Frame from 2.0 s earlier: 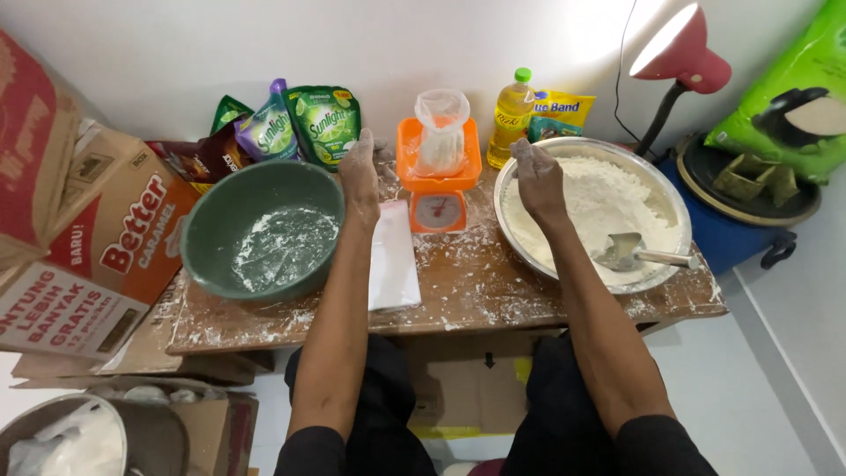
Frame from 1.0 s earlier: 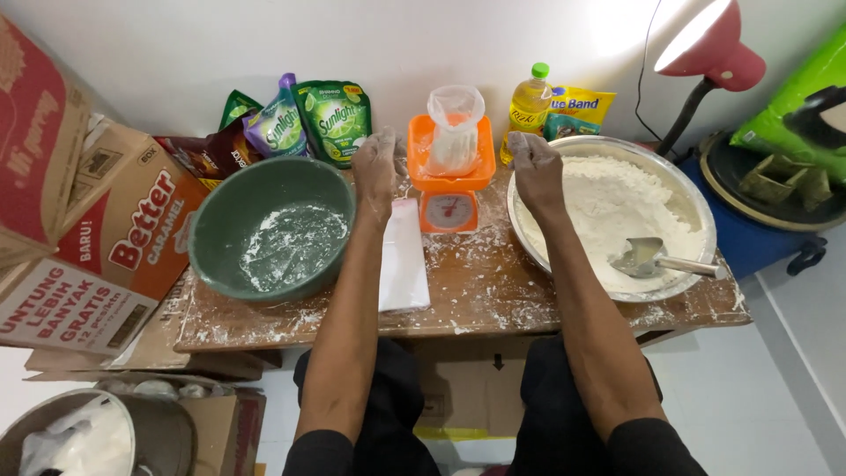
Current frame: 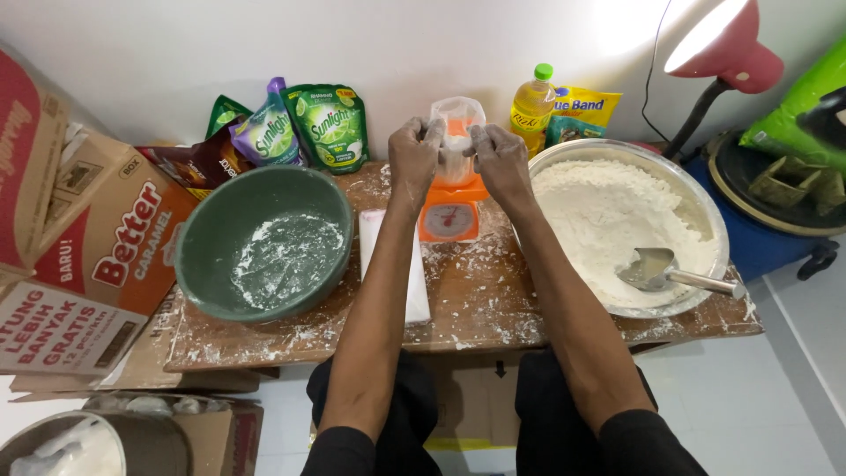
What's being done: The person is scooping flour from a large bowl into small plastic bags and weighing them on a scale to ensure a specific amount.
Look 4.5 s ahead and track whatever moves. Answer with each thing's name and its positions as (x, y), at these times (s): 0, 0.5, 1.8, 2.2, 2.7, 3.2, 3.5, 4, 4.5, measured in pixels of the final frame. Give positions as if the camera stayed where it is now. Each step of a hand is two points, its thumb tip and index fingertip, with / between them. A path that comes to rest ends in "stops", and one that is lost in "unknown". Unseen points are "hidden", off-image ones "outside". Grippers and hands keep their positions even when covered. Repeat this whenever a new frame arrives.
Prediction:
small clear plastic bag of flour: (455, 143) (458, 134) (591, 209) (595, 220) (596, 223) (593, 223) (598, 227) stops
metal flour scoop: (665, 271) (665, 271) (665, 271) (665, 271) (665, 271) (681, 270) (695, 277) (685, 269) (693, 263)
left hand: (442, 123)/(444, 135) (438, 106)/(443, 117) (597, 171)/(583, 160) (596, 170)/(592, 186) (595, 167)/(595, 185) (592, 171)/(590, 187) (596, 174)/(595, 190) (598, 181)/(594, 196) (606, 184)/(600, 197)
right hand: (472, 129)/(466, 153) (482, 123)/(472, 141) (614, 177)/(601, 193) (621, 182)/(606, 189) (657, 219)/(665, 203) (712, 263)/(704, 280) (724, 294)/(715, 303) (699, 288)/(689, 292) (698, 279)/(701, 281)

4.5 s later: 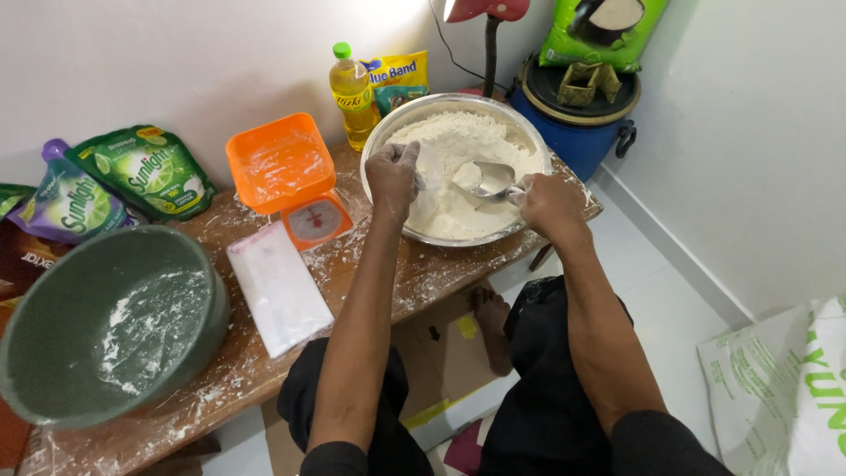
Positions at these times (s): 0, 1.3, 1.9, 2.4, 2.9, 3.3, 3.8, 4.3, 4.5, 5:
small clear plastic bag of flour: (426, 185) (425, 191) (422, 186) (424, 185) (424, 183) (426, 183) (439, 182) (438, 150) (436, 145) (441, 141)
metal flour scoop: (497, 184) (462, 176) (454, 154) (507, 186) (503, 205) stops
left hand: (411, 143)/(412, 157) (427, 148)/(426, 149) (421, 144)/(419, 144) (417, 146)/(417, 148) (409, 131)/(411, 136) (416, 130)/(412, 126) (434, 136)/(433, 144) (422, 105)/(426, 112) (416, 99)/(420, 108) (428, 90)/(431, 99)
right hand: (517, 195)/(522, 196) (492, 189)/(491, 181) (476, 130)/(477, 138) (531, 177)/(531, 183) (468, 156)/(472, 162) (436, 145)/(435, 163) (461, 135)/(455, 151) (476, 140)/(448, 156) (460, 148)/(463, 160) (482, 132)/(487, 139)

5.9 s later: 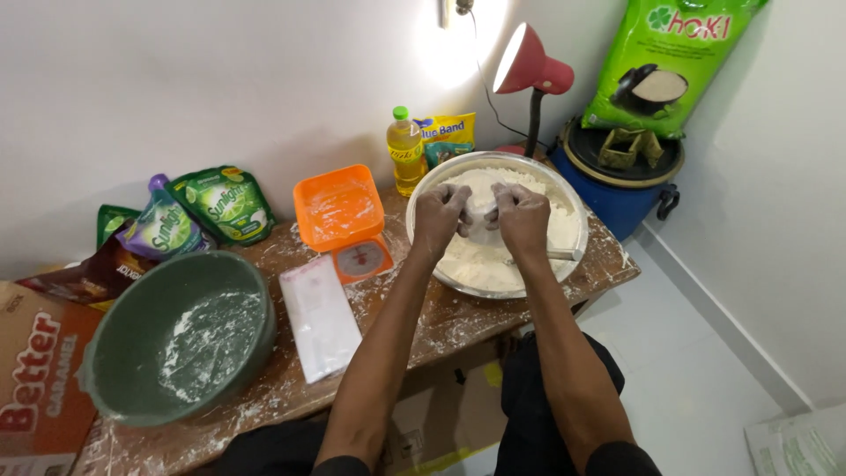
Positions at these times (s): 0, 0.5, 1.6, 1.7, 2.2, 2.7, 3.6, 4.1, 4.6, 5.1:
small clear plastic bag of flour: (480, 218) (425, 213) (307, 201) (309, 200) (311, 205) (308, 203) (316, 210) (315, 206) (311, 191) (395, 213)
left hand: (465, 188)/(466, 198) (404, 178)/(408, 187) (276, 178)/(281, 187) (278, 178)/(286, 187) (289, 177)/(289, 189) (278, 176)/(291, 186) (294, 189)/(299, 194) (294, 191)/(291, 189) (283, 168)/(295, 171) (389, 181)/(365, 164)
right hand: (498, 187)/(491, 197) (440, 183)/(438, 208) (320, 172)/(318, 179) (322, 172)/(321, 182) (320, 169)/(328, 181) (324, 181)/(317, 185) (322, 193)/(327, 190) (324, 191)/(328, 195) (331, 173)/(323, 175) (396, 172)/(402, 194)

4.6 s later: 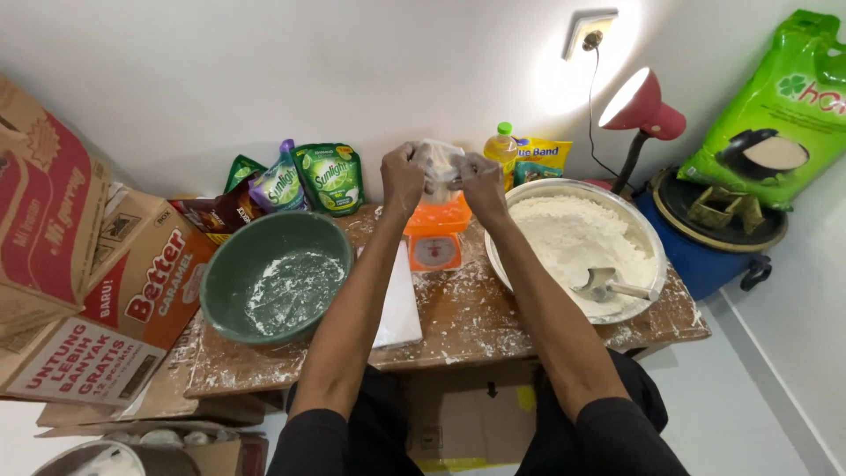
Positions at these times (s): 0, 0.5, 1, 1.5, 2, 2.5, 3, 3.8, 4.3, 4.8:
small clear plastic bag of flour: (439, 172) (514, 206) (560, 241) (557, 237) (559, 246) (567, 245) (568, 242) (568, 246) (564, 251) (558, 249)
metal flour scoop: (607, 286) (607, 286) (607, 286) (593, 279) (623, 277) (635, 275) (626, 265) (618, 263) (592, 247) (586, 234)
left hand: (424, 146)/(431, 152) (518, 175)/(498, 157) (562, 200)/(558, 215) (555, 196)/(553, 210) (558, 205)/(557, 219) (563, 208)/(561, 222) (563, 207)/(562, 218) (574, 211)/(570, 219) (576, 216)/(572, 218) (570, 212)/(567, 214)
right hand: (461, 159)/(452, 160) (526, 168)/(525, 190) (573, 213)/(570, 217) (623, 275)/(624, 284) (661, 299)/(660, 310) (671, 299)/(665, 306) (652, 288)/(653, 291) (653, 292)/(657, 285) (628, 264)/(630, 265) (622, 225)/(620, 235)

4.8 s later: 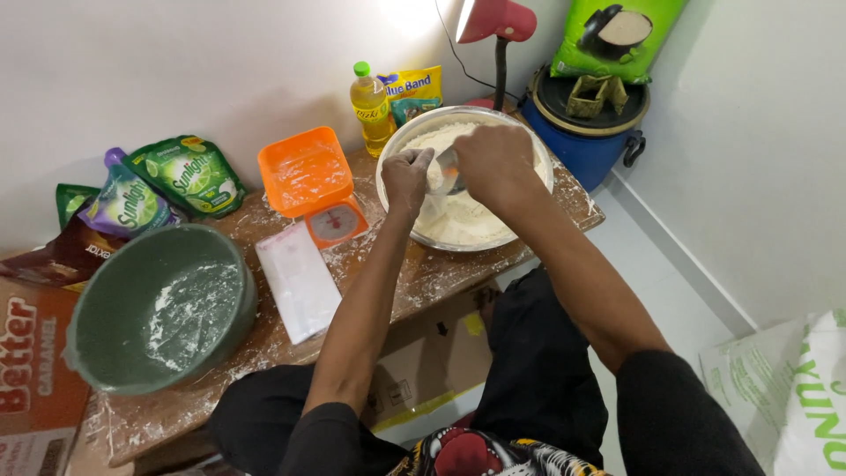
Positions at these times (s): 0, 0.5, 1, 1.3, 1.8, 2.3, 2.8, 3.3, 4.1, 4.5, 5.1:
small clear plastic bag of flour: (434, 194) (430, 186) (433, 182) (438, 180) (441, 185) (443, 188) (451, 171) (433, 162) (300, 144) (292, 152) (291, 160)
metal flour scoop: (449, 172) (511, 191) (501, 207) (501, 207) (508, 210) stops
left hand: (431, 153)/(431, 156) (427, 143)/(426, 146) (434, 138)/(430, 139) (438, 136)/(436, 138) (448, 139)/(442, 142) (448, 147)/(445, 151) (445, 123)/(444, 127) (416, 122)/(412, 121) (264, 88)/(279, 101) (255, 102)/(267, 111) (274, 132)/(265, 141)
right hand: (474, 155)/(477, 164) (542, 199)/(540, 208) (527, 204)/(524, 213) (521, 199)/(525, 200) (454, 162)/(456, 172) (454, 152)/(452, 166) (479, 161)/(454, 169) (455, 164)/(455, 169) (345, 136)/(339, 131) (290, 124)/(298, 127) (282, 142)/(304, 143)

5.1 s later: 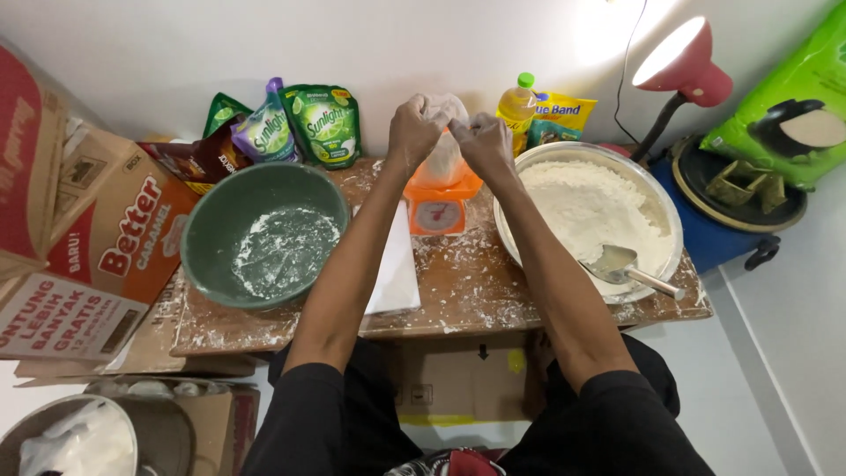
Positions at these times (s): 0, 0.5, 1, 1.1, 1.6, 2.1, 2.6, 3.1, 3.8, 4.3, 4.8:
small clear plastic bag of flour: (443, 143) (444, 145) (444, 145) (444, 145) (444, 145) (444, 145) (444, 145) (441, 138) (442, 141) (454, 132) (493, 156)
left hand: (449, 114)/(434, 118) (419, 89)/(424, 127) (394, 108)/(408, 129) (386, 114)/(403, 136) (381, 142)/(394, 161) (378, 169)/(390, 183) (386, 174)/(397, 186) (429, 125)/(418, 121) (436, 107)/(436, 115) (450, 91)/(448, 104) (488, 112)/(485, 127)
right hand: (453, 125)/(467, 132) (470, 108)/(472, 137) (478, 128)/(479, 150) (481, 134)/(486, 157) (498, 160)/(496, 167) (508, 190)/(508, 186) (501, 195)/(502, 189) (464, 132)/(471, 131) (455, 120)/(450, 139) (475, 104)/(465, 113) (512, 122)/(508, 147)

